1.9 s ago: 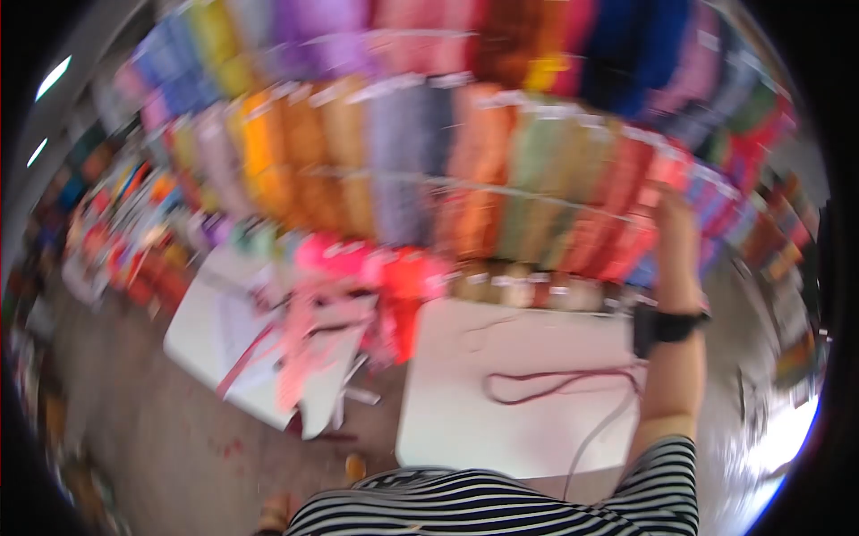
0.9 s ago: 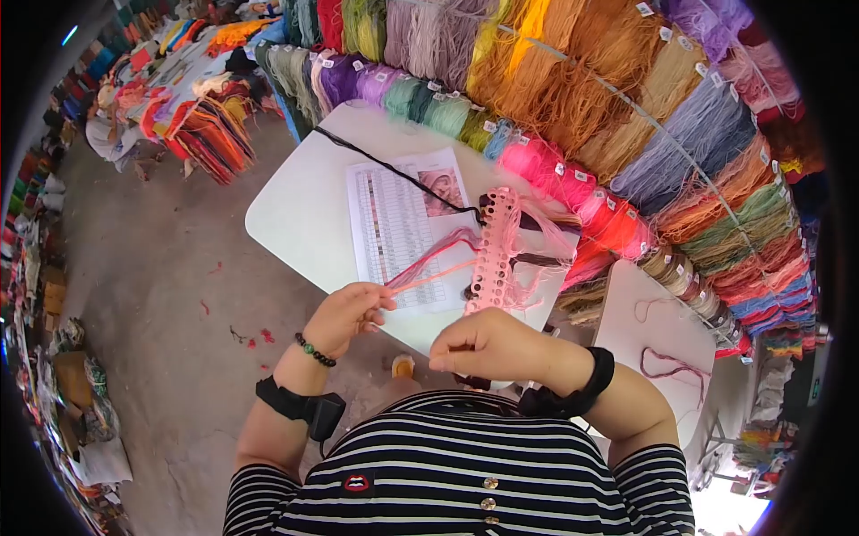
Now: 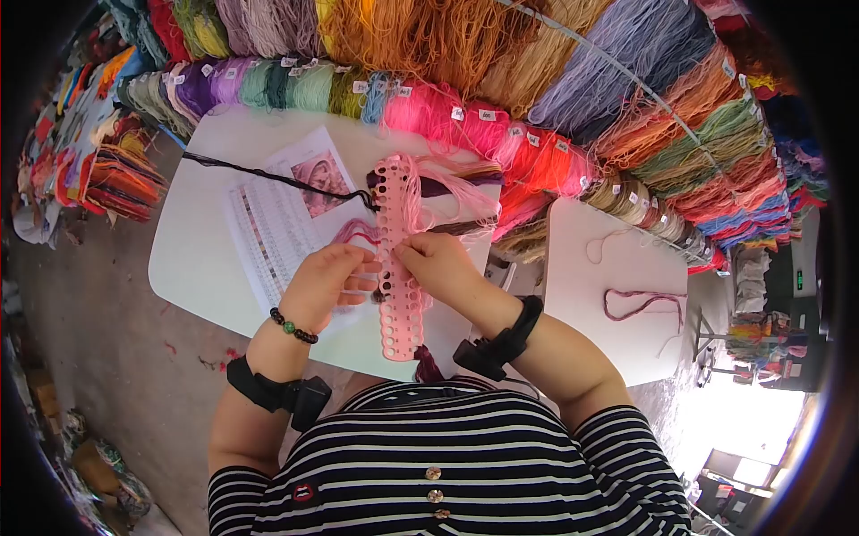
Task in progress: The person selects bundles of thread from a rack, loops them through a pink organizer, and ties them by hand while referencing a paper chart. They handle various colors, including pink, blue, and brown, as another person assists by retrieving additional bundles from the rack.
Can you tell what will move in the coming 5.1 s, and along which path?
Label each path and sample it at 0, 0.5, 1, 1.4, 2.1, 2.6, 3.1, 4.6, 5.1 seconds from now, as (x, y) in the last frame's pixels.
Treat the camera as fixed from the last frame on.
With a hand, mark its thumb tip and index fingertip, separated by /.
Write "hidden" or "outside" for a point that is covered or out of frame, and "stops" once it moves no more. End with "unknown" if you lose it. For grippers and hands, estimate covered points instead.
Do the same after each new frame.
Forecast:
thin coral-red thread strand: (378, 259) (387, 256) (389, 246) (398, 246) (234, 310) (348, 327) hidden hidden hidden
left hand: (357, 254)/(369, 256) (382, 266)/(380, 249) (374, 265)/(366, 244) (383, 267)/(383, 246) (133, 335)/(142, 317) (273, 345)/(277, 345) (387, 318)/(389, 318) (388, 343)/(384, 342) (386, 343)/(381, 341)
right hand: (400, 251)/(400, 262) (400, 257)/(401, 271) (392, 258)/(394, 265) (402, 250)/(395, 250) (396, 261)/(395, 254) (506, 263)/(494, 255) (754, 196)/(749, 186) (752, 174)/(749, 169) (754, 181)/(754, 172)

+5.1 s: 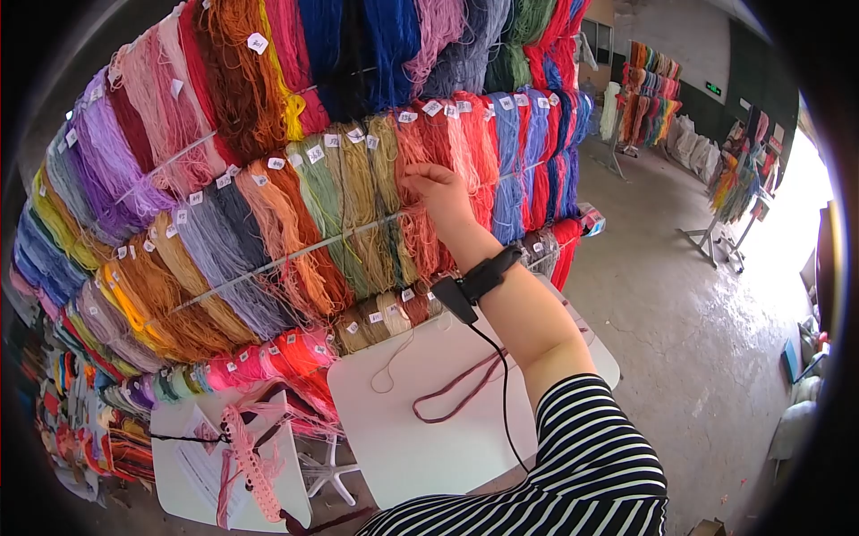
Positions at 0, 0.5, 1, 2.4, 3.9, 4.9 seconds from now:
salmon-orange thread strand: hidden (403, 197) (401, 197) hidden outside outside

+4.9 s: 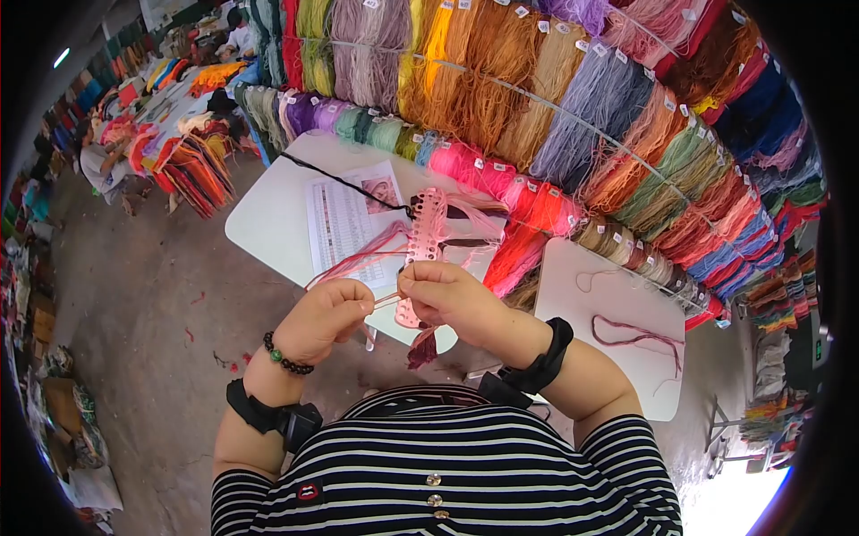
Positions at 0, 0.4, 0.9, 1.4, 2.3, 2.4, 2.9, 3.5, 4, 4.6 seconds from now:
salmon-orange thread strand: (387, 300) (380, 290) (370, 285) (460, 246) (406, 254) (407, 252) (410, 248) (413, 244) (413, 252) (312, 235)
left hand: (368, 303)/(369, 311) (371, 294)/(376, 300) (376, 271)/(381, 276) (402, 303)/(409, 307) (394, 246)/(398, 248) (399, 247)/(401, 246) (409, 254)/(409, 240) (406, 238)/(407, 227) (409, 249)/(413, 233) (237, 235)/(249, 231)
right hand: (403, 283)/(405, 298) (392, 291)/(388, 287) (399, 260)/(402, 262) (625, 78)/(586, 80) (414, 254)/(416, 268) (415, 252)/(417, 268) (418, 247)/(420, 262) (427, 253)/(426, 255) stops

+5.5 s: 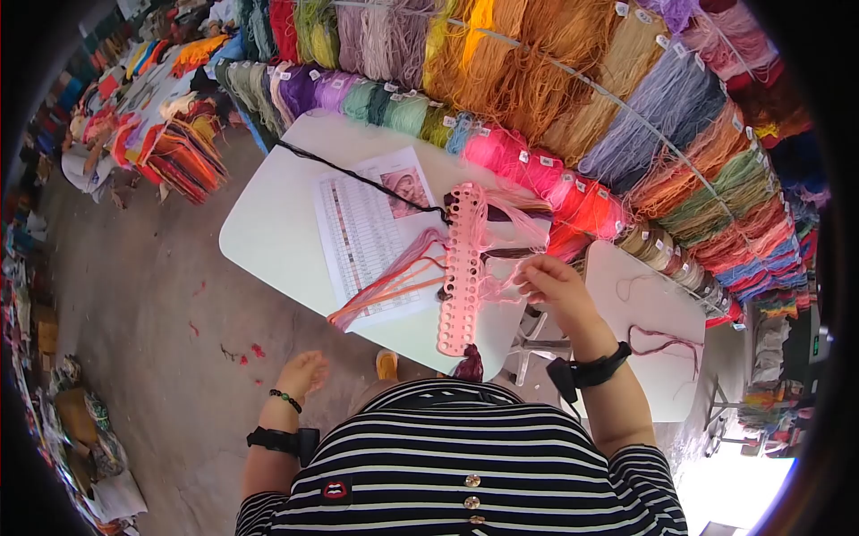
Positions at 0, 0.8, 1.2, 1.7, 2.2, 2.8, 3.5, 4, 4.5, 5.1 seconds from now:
dark mauve thread bundle: (662, 340) (662, 340) (662, 340) (672, 343) (675, 343) (643, 317) (343, 223) (344, 146) (350, 163) (350, 163)
left hand: (318, 356)/(322, 354) (305, 334)/(309, 326) (310, 342)/(314, 334) (312, 345)/(312, 335) (315, 342)/(317, 335) (650, 374)/(669, 314) (118, 279)/(127, 285) (208, 151)/(209, 150) outside outside
right hand: (531, 269)/(523, 269) (623, 331)/(622, 327) (623, 331)/(631, 324) (632, 325)/(634, 324) (637, 344)/(639, 340) (700, 346)/(697, 336) (648, 212)/(644, 219) (501, 172)/(509, 170) (398, 28)/(415, 22) outside

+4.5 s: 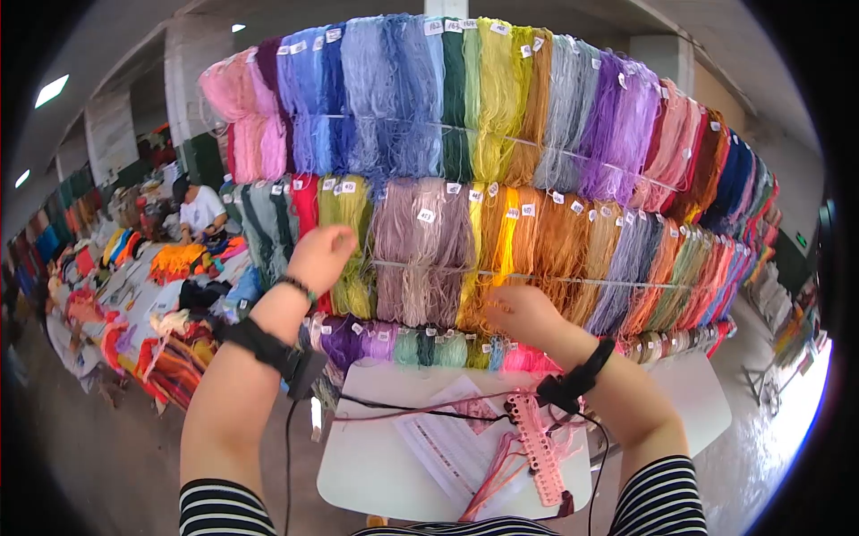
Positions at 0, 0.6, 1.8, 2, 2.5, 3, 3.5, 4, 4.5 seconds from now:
blue thread bundle: (397, 114) (397, 114) (374, 170) (359, 134) stops
small white number tag: hidden hidden (361, 160) (335, 163) (370, 160) (388, 175) (383, 189) (396, 193) (393, 385)
left hand: (353, 245)/(347, 237) (340, 182)/(336, 184) (357, 158)/(362, 162) (331, 164)/(340, 167) (310, 163)/(319, 162) (384, 190)/(390, 174) (380, 194)/(383, 190) (386, 200)/(388, 196) (344, 258)/(339, 233)
right hand: (488, 316)/(490, 304) (412, 227)/(427, 232) (411, 244)/(414, 248) (436, 210)/(440, 198) (376, 169)/(375, 166) (402, 182)/(395, 181) (400, 183)/(403, 177) (415, 200)/(417, 198) (412, 382)/(411, 382)

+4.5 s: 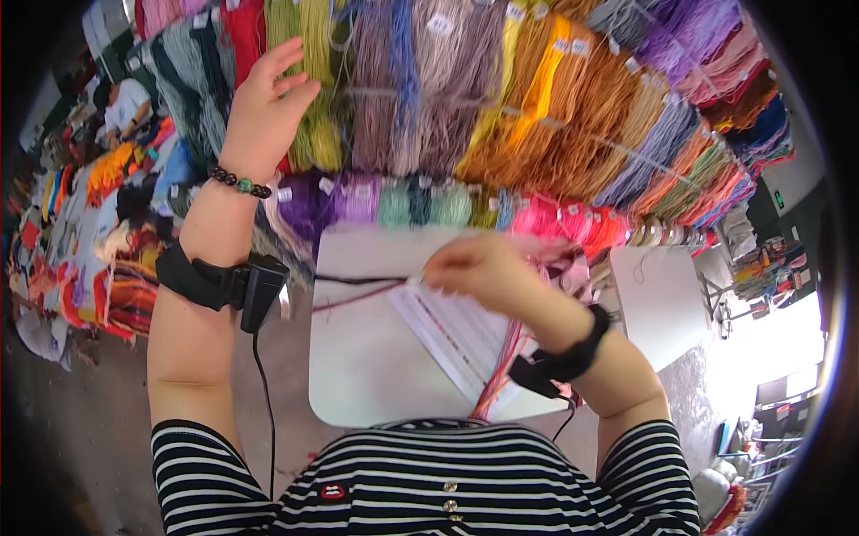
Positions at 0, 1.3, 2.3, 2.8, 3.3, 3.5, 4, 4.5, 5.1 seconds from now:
blue thread bundle: (403, 54) (403, 54) (403, 54) outside hidden outside outside (382, 14) (341, 181)
small white number tag: (416, 283) (390, 345) hidden hidden hidden hidden hidden hidden hidden
left hand: (314, 83)/(304, 47) outside unknown
right hand: (438, 270)/(433, 268) (394, 326)/(417, 315) unknown

